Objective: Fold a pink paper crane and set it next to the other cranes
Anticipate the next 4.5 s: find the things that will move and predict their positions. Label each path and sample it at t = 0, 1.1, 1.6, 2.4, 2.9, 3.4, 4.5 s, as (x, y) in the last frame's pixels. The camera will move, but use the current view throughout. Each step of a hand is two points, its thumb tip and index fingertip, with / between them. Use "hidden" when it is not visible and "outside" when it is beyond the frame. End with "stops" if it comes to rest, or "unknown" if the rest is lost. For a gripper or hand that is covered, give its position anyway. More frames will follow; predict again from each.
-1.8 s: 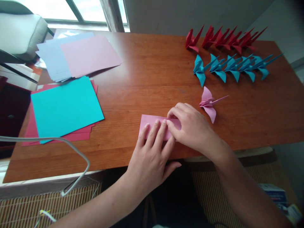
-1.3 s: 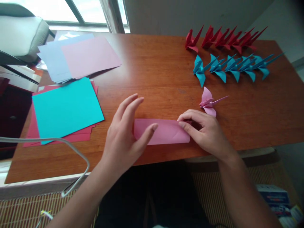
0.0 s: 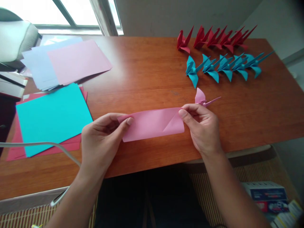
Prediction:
pink folded paper sheet: (152, 124) (153, 123) (154, 124) (153, 125) (153, 125) (141, 121) (141, 114)
left hand: (134, 120)/(129, 119) (133, 120)/(128, 119) (132, 120)/(129, 121) (132, 120)/(130, 120) (132, 120)/(129, 120) (121, 117)/(118, 117) (120, 108)/(120, 105)
right hand: (178, 112)/(179, 111) (179, 111)/(179, 111) (179, 112)/(180, 110) (179, 113)/(180, 110) (179, 113)/(179, 111) (165, 107)/(165, 110) (159, 103)/(159, 106)

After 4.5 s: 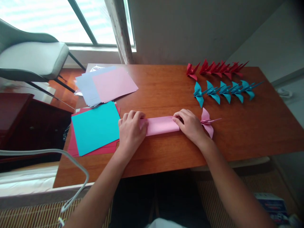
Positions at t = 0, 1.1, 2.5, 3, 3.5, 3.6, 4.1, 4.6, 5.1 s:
left hand: (145, 121)/(145, 118) (155, 126)/(157, 126) (156, 122)/(157, 125) (157, 120)/(157, 122) (159, 125)/(158, 124) (158, 125)/(157, 124) (160, 127)/(159, 125) (158, 129)/(158, 126) (159, 130)/(159, 126)
right hand: (174, 118)/(174, 120) (163, 124)/(166, 122) (167, 118)/(165, 121) (166, 119)/(166, 121) (166, 122)/(167, 123) (166, 122)/(167, 123) (166, 122)/(167, 122) (166, 123)/(167, 122) (165, 127)/(166, 122)

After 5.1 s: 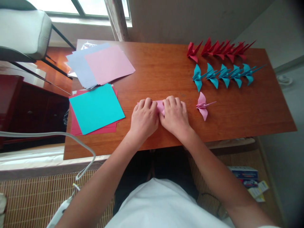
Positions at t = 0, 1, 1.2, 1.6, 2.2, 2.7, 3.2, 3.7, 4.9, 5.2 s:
pink folded paper sheet: (160, 107) (160, 109) (160, 109) (160, 109) (158, 109) (157, 109) (156, 108) stops
left hand: (156, 113)/(156, 109) (154, 116)/(156, 108) (154, 115)/(156, 108) (154, 116)/(158, 108) (141, 118)/(156, 108) (146, 116)/(156, 107) (151, 118)/(155, 107) (151, 120)/(157, 109) (160, 124)/(160, 112) (156, 119)/(160, 111)
right hand: (161, 111)/(163, 105) (169, 114)/(166, 106) (169, 113)/(166, 106) (170, 114)/(166, 105) (179, 112)/(167, 106) (165, 114)/(167, 106) (166, 114)/(170, 104) (171, 113)/(176, 103) (173, 117)/(176, 103) (180, 118)/(183, 107)

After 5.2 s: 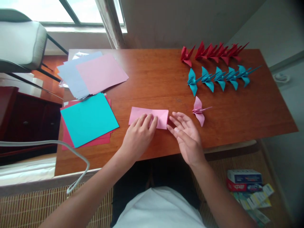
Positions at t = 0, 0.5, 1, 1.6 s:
pink folded paper sheet: (149, 117) (150, 116) (142, 112) (150, 122)
left hand: (152, 128)/(156, 118) (155, 128)/(156, 119) (138, 118)/(141, 114) (136, 120)/(139, 124)
right hand: (175, 127)/(178, 114) (175, 126)/(179, 112) (171, 124)/(173, 110) (169, 125)/(169, 126)

